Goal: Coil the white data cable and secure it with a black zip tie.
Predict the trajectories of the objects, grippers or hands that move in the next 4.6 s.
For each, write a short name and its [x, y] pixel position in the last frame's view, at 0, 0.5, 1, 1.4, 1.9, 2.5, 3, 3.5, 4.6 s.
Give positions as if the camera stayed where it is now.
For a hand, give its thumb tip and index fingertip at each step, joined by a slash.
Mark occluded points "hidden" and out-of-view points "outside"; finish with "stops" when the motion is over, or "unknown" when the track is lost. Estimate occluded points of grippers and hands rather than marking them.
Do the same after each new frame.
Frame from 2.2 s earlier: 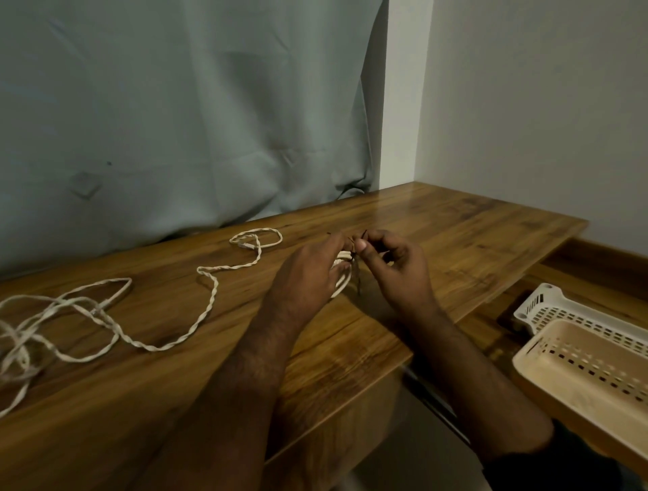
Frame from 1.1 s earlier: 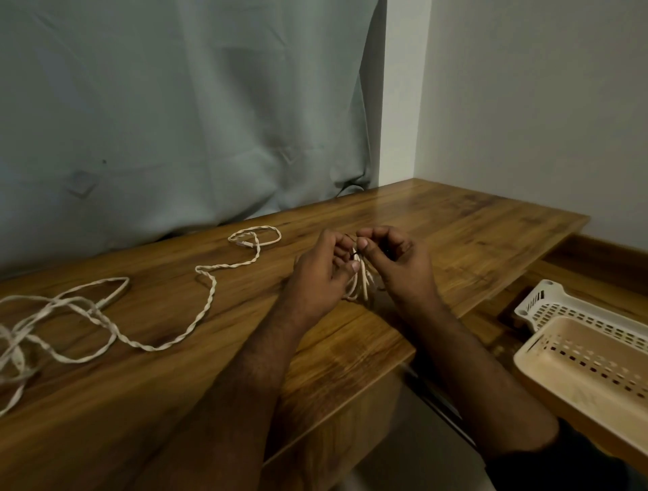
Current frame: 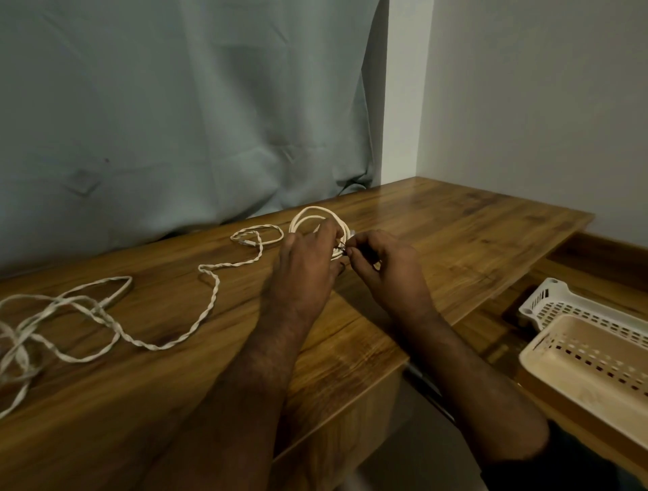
white data cable: [320, 229] [324, 221] [329, 221] [333, 220] [332, 224] [335, 231] [329, 233] [332, 231] [334, 237]
left hand: [344, 262]/[340, 236] [330, 259]/[338, 235] [325, 264]/[339, 239] [323, 262]/[337, 231] [322, 260]/[337, 225] [345, 263]/[342, 225] [345, 260]/[335, 223] [344, 258]/[333, 221] [340, 270]/[324, 226]
right hand: [352, 250]/[350, 246] [346, 257]/[343, 252] [347, 254]/[345, 249] [347, 257]/[348, 249] [347, 260]/[343, 253] [354, 258]/[349, 248] [350, 256]/[345, 237] [348, 255]/[353, 243] [341, 262]/[346, 257]

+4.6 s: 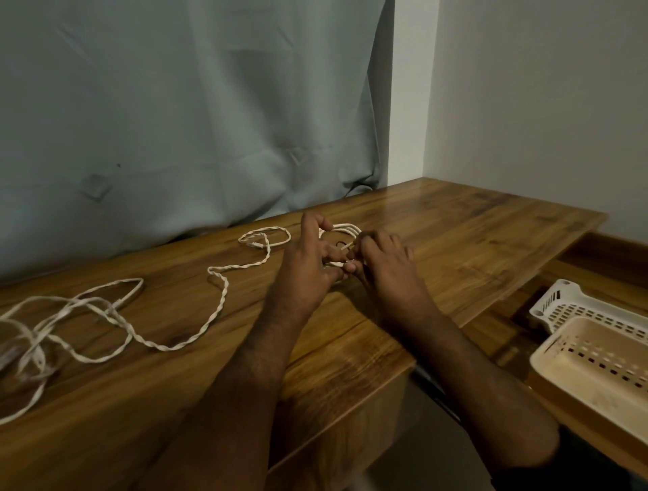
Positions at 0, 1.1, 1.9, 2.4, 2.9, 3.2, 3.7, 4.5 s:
white data cable: [341, 239] [344, 249] [340, 277] [349, 269] [344, 269] [347, 268] [349, 264] [388, 226]
black zip tie: [345, 257] [339, 253] [345, 253] [353, 246] [344, 250] [345, 256] [352, 254] [394, 232]
left hand: [347, 272]/[331, 228] [337, 264]/[344, 267] [330, 252]/[337, 244] [337, 249]/[342, 246] [332, 244]/[334, 242] [335, 254]/[336, 250] [341, 246]/[342, 250] [353, 249]/[345, 222]
right hand: [348, 264]/[353, 259] [332, 284]/[347, 269] [346, 257]/[340, 247] [358, 251]/[360, 259] [349, 254]/[347, 249] [339, 261]/[346, 249] [349, 263]/[349, 249] [389, 238]/[399, 221]

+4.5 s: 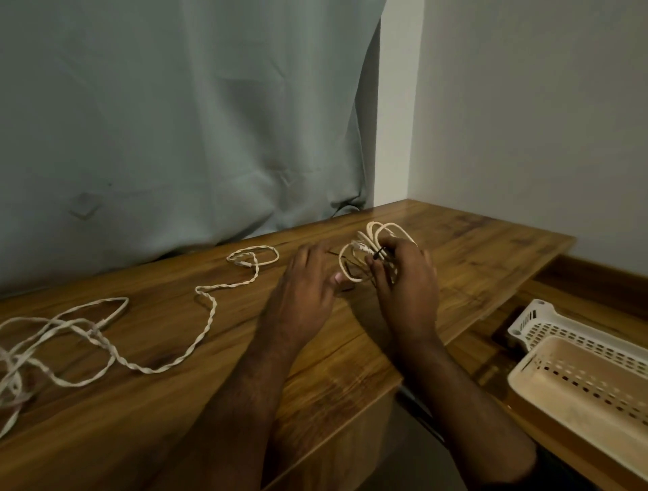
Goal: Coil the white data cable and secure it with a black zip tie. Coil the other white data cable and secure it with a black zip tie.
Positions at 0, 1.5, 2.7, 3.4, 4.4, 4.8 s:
white data cable: [373, 248] [387, 255] stops
black zip tie: [379, 254] [392, 256] stops
twisted white data cable: [204, 332] [204, 332] [196, 317] [247, 292] [195, 349] [205, 263]
left hand: [339, 270]/[332, 244] [315, 297]/[309, 284] [88, 366]/outside [116, 341]/[108, 341] [54, 338]/[53, 307] [105, 328]/[114, 343]
right hand: [373, 260]/[384, 244] [345, 299]/[356, 275] [196, 315]/[224, 341] [107, 339]/[112, 301] [118, 326]/[106, 338] [176, 285]/[166, 307]

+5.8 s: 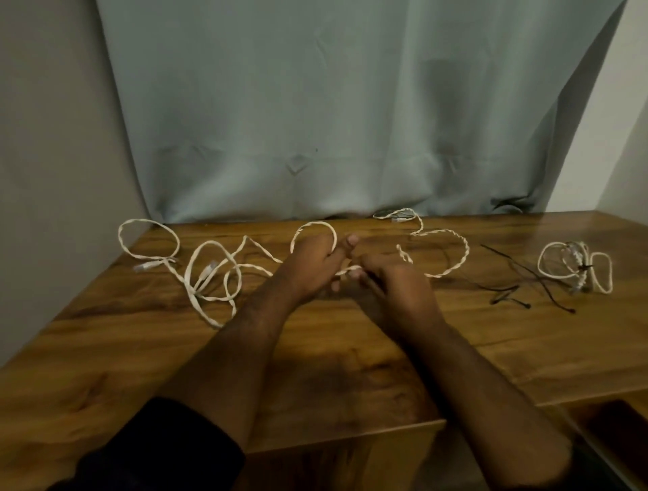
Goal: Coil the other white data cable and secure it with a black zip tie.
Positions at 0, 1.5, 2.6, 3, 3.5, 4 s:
twisted white data cable: [385, 255] [366, 255] [354, 267] [329, 250] [330, 254] [357, 273]
left hand: [356, 231]/[347, 268] [388, 261]/[372, 303] [361, 221]/[391, 309] [353, 228]/[329, 178] [358, 245]/[359, 264] [400, 259]/[423, 218]
right hand: [347, 271]/[357, 283] [377, 249]/[379, 264] [377, 252]/[378, 266] [337, 298]/[336, 289] [359, 269]/[363, 268] [361, 292]/[356, 289]

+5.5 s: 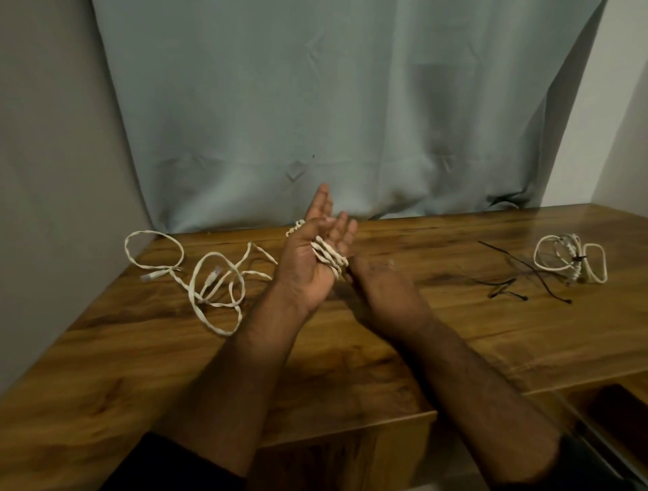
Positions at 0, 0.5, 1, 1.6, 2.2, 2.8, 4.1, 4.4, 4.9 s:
twisted white data cable: [324, 250] [315, 248] [327, 245] [344, 265] [350, 263] [379, 273] [439, 286] [431, 282] [440, 287]
black zip tie: [501, 288] [501, 288] [501, 288] [501, 288] [501, 288] [501, 288] [501, 288] [491, 284] [475, 279]
left hand: [341, 223]/[333, 185] [333, 227]/[288, 196] [361, 235]/[343, 184] [335, 213]/[369, 220] [351, 219]/[368, 252] [392, 261]/[390, 246] [463, 254]/[442, 264] [443, 241]/[428, 263] [455, 247]/[434, 268]
right hand: [342, 283]/[351, 280] [340, 293]/[335, 277] [355, 271]/[343, 269] [361, 257]/[366, 273] [348, 272]/[352, 259] [384, 271]/[387, 276] [453, 276]/[451, 281] [477, 255]/[462, 258] [484, 281]/[482, 286]

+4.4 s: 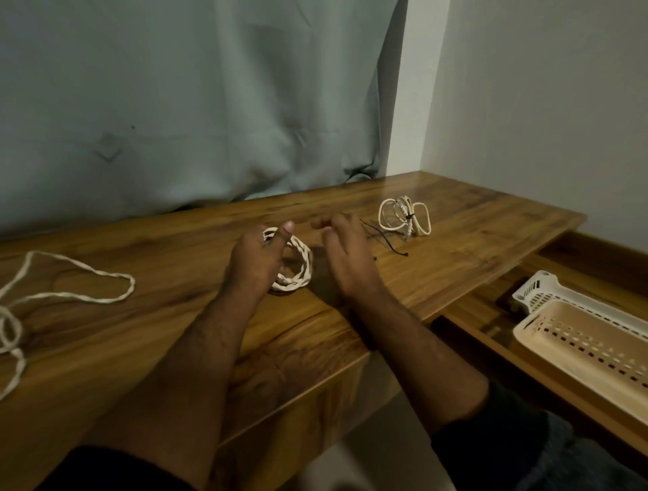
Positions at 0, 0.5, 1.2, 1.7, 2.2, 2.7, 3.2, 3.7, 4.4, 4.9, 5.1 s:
twisted white data cable: [289, 260] [296, 264] [293, 259] [292, 259] [292, 251] [299, 262] [293, 261] [269, 249] [285, 253] [290, 254] [293, 253]
black zip tie: [347, 251] [332, 249] [330, 246] [327, 253] [327, 255] [322, 247] [312, 243] [286, 236] [300, 220] [306, 220] [308, 218]
left hand: [293, 216]/[283, 241] [303, 220]/[290, 245] [296, 219]/[289, 235] [287, 213]/[289, 231] [279, 206]/[287, 222] [303, 221]/[297, 242] [306, 231]/[297, 240] [270, 210]/[262, 226] [285, 214]/[281, 227] [294, 212]/[291, 220] [296, 213]/[295, 222]
right hand: [325, 226]/[314, 230] [340, 249]/[339, 255] [315, 247]/[307, 254] [314, 255]/[300, 253] [315, 257]/[304, 254] [310, 244]/[304, 261] [315, 233]/[301, 246] [300, 249]/[291, 238] [304, 244]/[311, 234] [297, 244]/[303, 230] [304, 240]/[311, 235]

